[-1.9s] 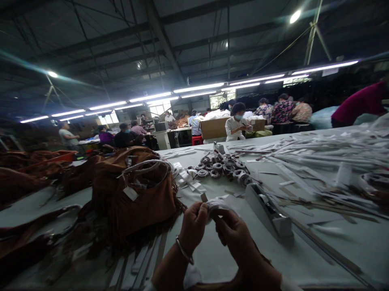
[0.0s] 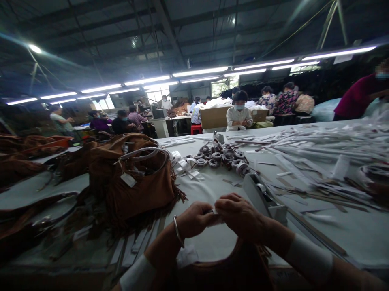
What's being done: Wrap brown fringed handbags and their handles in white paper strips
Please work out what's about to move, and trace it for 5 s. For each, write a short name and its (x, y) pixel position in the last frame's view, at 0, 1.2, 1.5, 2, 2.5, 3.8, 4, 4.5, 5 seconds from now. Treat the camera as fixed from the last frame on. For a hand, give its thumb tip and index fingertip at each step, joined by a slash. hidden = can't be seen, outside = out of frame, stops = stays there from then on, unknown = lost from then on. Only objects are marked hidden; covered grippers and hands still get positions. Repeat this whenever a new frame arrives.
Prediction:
brown fringed handbag: (234, 271) (249, 262) (248, 260) (238, 271) (225, 278) (228, 280) (229, 280) (229, 279) (224, 289)
coiled strap wrapped in white paper: (214, 211) (222, 203) (221, 202) (220, 204) (218, 207) (220, 204) (218, 204) (210, 197) (201, 196)
left hand: (222, 216)/(216, 224) (221, 208)/(219, 214) (222, 208)/(219, 213) (220, 212)/(218, 213) (217, 214)/(219, 216) (218, 212)/(217, 220) (217, 207)/(216, 217) (212, 201)/(209, 198) (201, 188)/(199, 191)

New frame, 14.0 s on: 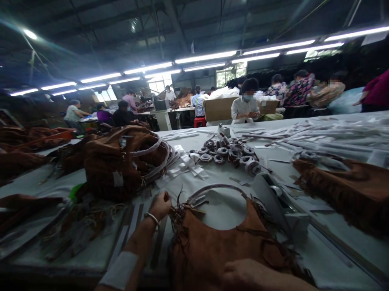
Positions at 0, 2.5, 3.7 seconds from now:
brown fringed handbag: (225, 251) (218, 255) (218, 255)
right hand: outside (230, 196)/(230, 186) (220, 204)/(218, 202)

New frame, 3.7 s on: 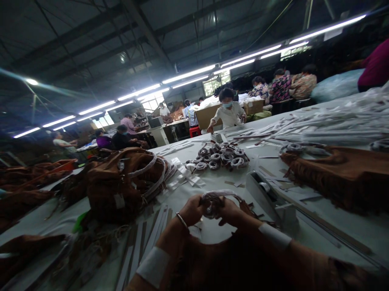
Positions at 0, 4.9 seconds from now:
brown fringed handbag: (216, 263) (226, 276)
right hand: (212, 209)/(212, 207) (217, 222)/(220, 220)

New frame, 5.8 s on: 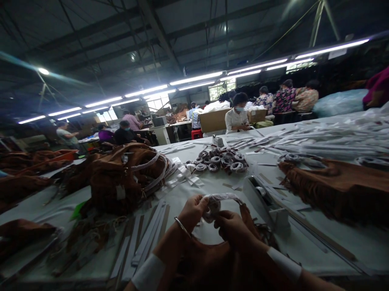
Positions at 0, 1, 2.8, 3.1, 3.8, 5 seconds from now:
coiled strap wrapped in white paper: (210, 209) (203, 208) (214, 222) (217, 221) (211, 222) (216, 211)
left hand: (210, 197)/(210, 204) (207, 206)/(205, 211) (214, 222)/(210, 232) (216, 227)/(213, 231) (216, 224)/(210, 230) (212, 211)/(211, 221)
right hand: (213, 214)/(215, 220) (206, 202)/(206, 209) (210, 216)/(212, 219) (217, 217)/(215, 222) (211, 215)/(218, 221) (241, 218)/(234, 210)

